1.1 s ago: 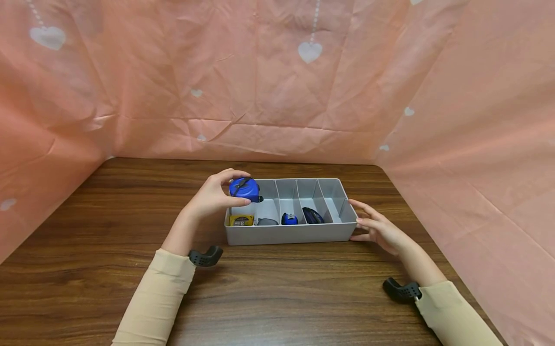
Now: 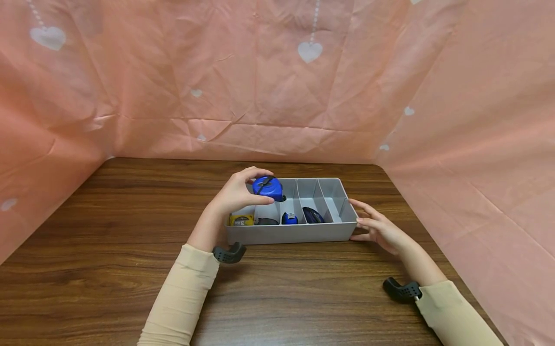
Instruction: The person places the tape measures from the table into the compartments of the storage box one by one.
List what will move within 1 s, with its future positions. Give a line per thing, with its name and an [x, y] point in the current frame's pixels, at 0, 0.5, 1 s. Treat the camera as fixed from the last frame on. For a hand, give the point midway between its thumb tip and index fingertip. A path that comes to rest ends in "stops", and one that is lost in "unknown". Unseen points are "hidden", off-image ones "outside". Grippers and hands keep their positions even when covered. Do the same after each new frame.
large blue tape measure with black strap: [268, 188] [277, 189] [287, 190]
left hand: [278, 188] [287, 188] [297, 190]

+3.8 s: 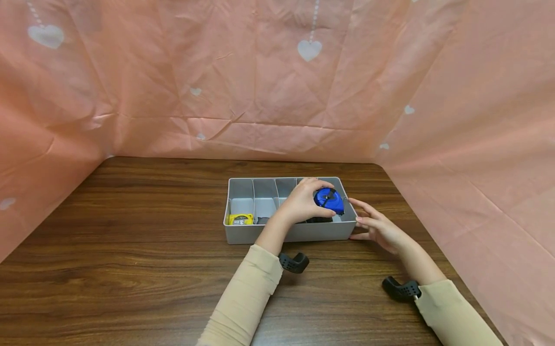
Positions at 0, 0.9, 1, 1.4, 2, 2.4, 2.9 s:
large blue tape measure with black strap: [329, 201] [333, 204] [334, 204] [336, 205] [336, 207] [336, 208] [339, 215]
left hand: [340, 200] [344, 204] [344, 203] [346, 203] [349, 208] [349, 208] [346, 215]

